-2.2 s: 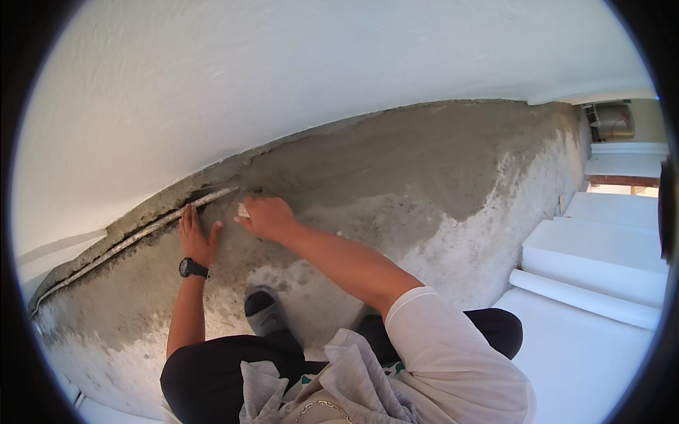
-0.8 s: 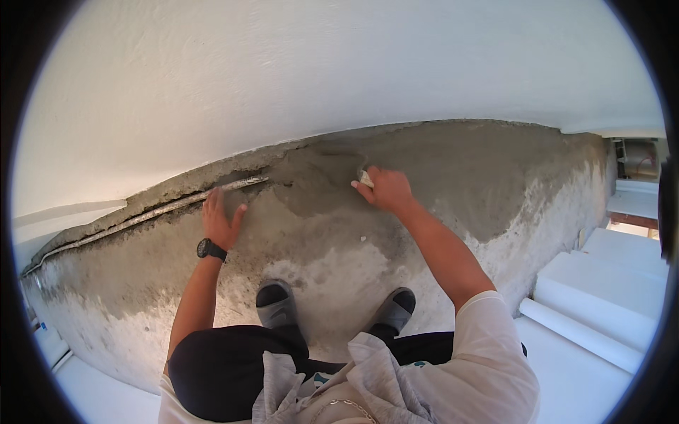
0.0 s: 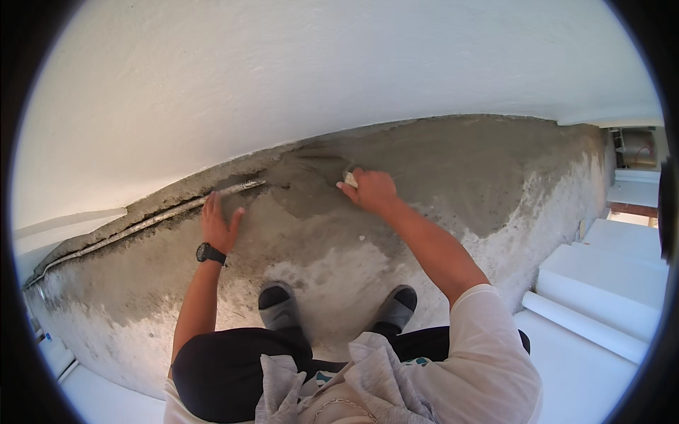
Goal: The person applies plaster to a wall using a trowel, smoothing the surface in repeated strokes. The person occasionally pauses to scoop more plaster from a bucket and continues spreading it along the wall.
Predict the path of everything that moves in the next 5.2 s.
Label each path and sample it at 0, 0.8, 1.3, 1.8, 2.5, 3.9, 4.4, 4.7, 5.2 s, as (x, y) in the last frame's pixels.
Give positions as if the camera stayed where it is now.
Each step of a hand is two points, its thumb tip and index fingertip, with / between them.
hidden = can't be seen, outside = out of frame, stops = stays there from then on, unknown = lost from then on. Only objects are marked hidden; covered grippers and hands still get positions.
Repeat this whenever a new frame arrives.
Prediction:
pointed trowel with pale handle: (332, 167) (325, 167) (322, 168) (324, 169) (319, 172) (360, 197) (399, 192) (397, 193) (425, 177)
right hand: (341, 186)/(359, 182) (333, 189)/(352, 185) (331, 188)/(350, 185) (333, 188)/(351, 184) (331, 190)/(351, 185) (368, 219)/(381, 212) (403, 215)/(416, 210) (407, 215)/(420, 207) (424, 205)/(435, 199)

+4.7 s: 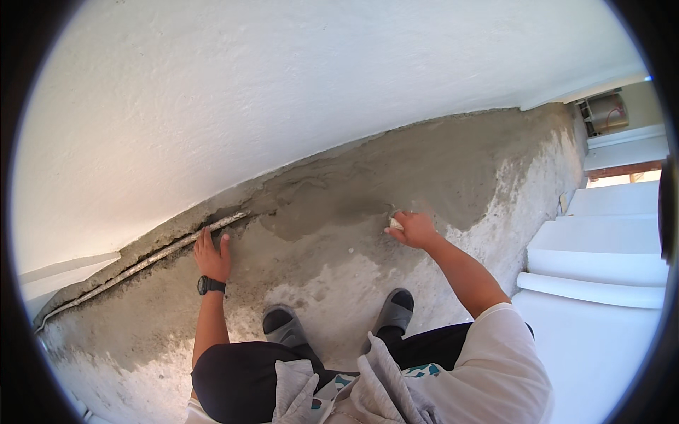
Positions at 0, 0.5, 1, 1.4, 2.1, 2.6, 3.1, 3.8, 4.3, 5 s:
pointed trowel with pale handle: (377, 204) (401, 185) (310, 195) (369, 180) (416, 168) (381, 174) (451, 148) (395, 168) (444, 150) (464, 144)
right hand: (390, 222)/(401, 213) (403, 210)/(413, 203) (320, 219)/(333, 218) (387, 187)/(399, 192) (430, 171)/(436, 176) (397, 178)/(405, 183) (456, 161)/(458, 172) (411, 185)/(419, 184) (449, 166)/(456, 167) (471, 155)/(477, 158)

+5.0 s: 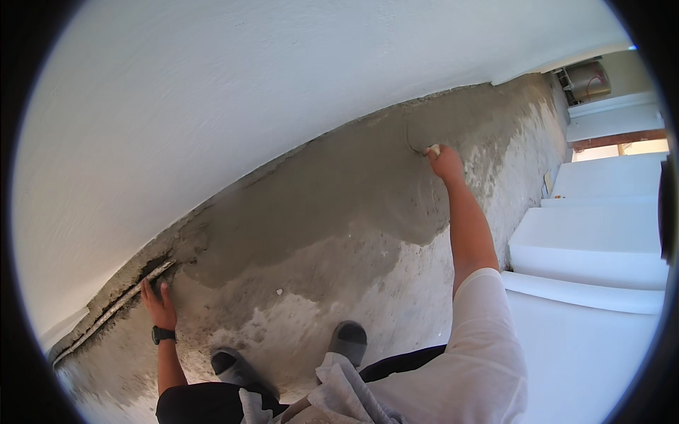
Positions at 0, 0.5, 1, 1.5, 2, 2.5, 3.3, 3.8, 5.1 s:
pointed trowel with pale handle: (420, 137) (418, 136) (419, 144) (373, 171) (356, 156) (355, 154) (337, 170) (301, 184) (268, 209)
right hand: (429, 149)/(438, 151) (426, 148)/(434, 154) (425, 157)/(434, 165) (384, 194)/(399, 195) (362, 179)/(379, 181) (348, 176)/(361, 178) (339, 198)/(353, 192) (306, 212)/(321, 208) (279, 228)/(291, 219)

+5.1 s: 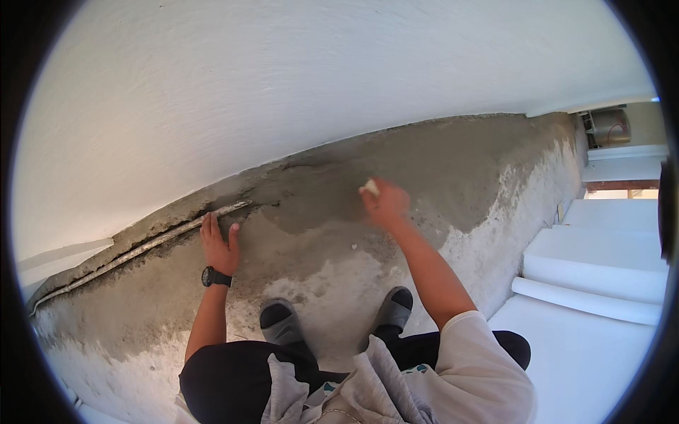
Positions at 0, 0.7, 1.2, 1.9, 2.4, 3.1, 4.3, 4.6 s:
pointed trowel with pale handle: (355, 173) (322, 187) (349, 186) (381, 174) (402, 164) (441, 156) (350, 190) (336, 187)
right hand: (364, 190)/(373, 185) (328, 207)/(340, 206) (357, 201)/(369, 200) (396, 180)/(405, 183) (418, 170)/(427, 172) (457, 161)/(462, 166) (356, 206)/(371, 214) (342, 208)/(356, 217)

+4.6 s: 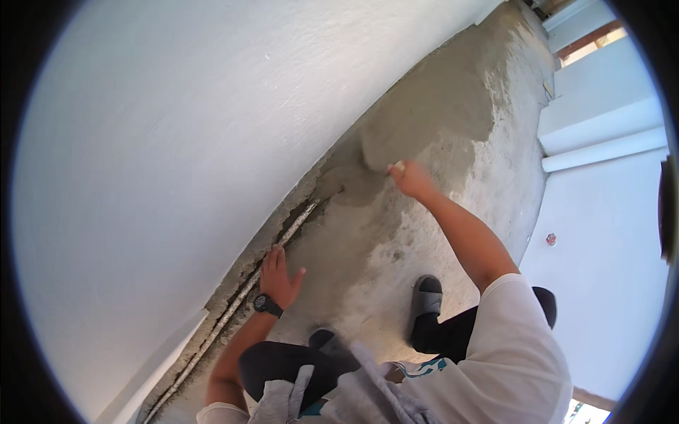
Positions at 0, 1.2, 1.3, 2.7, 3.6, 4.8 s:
pointed trowel with pale handle: (377, 155) (346, 198) (353, 189) (349, 180) (362, 159) (400, 126)
left hand: (302, 270)/(281, 248) (293, 273)/(262, 265) (292, 273)/(262, 266) (292, 275)/(265, 266) (302, 280)/(277, 267) (296, 297)/(276, 285)
right hand: (391, 167)/(403, 169) (350, 230)/(360, 221) (354, 219)/(365, 211) (366, 175)/(379, 174) (376, 160)/(387, 156) (414, 121)/(424, 124)

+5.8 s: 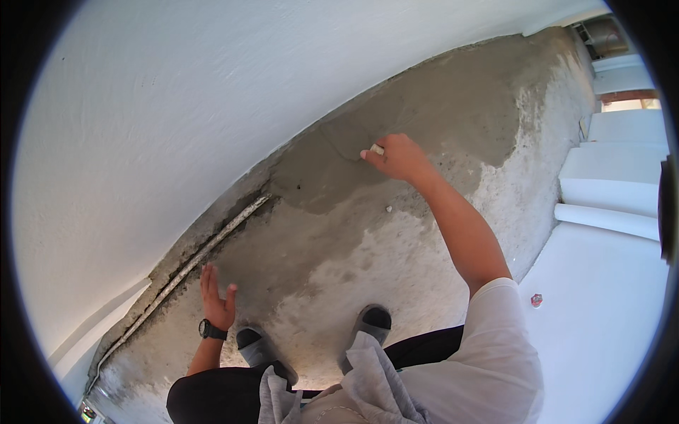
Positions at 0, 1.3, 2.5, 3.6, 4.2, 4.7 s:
pointed trowel with pale handle: (347, 145) (460, 93) (314, 180) (431, 118) (399, 144) (327, 189)
left hand: (231, 286)/(214, 268) (202, 379)/(198, 381) (202, 347)/(203, 341) (208, 356)/(209, 351) (207, 354)/(206, 347) (206, 354)/(203, 347)
right hand: (369, 153)/(385, 153) (461, 105)/(466, 116) (344, 185)/(359, 177) (430, 137)/(441, 140) (392, 175)/(404, 175) (333, 222)/(347, 215)

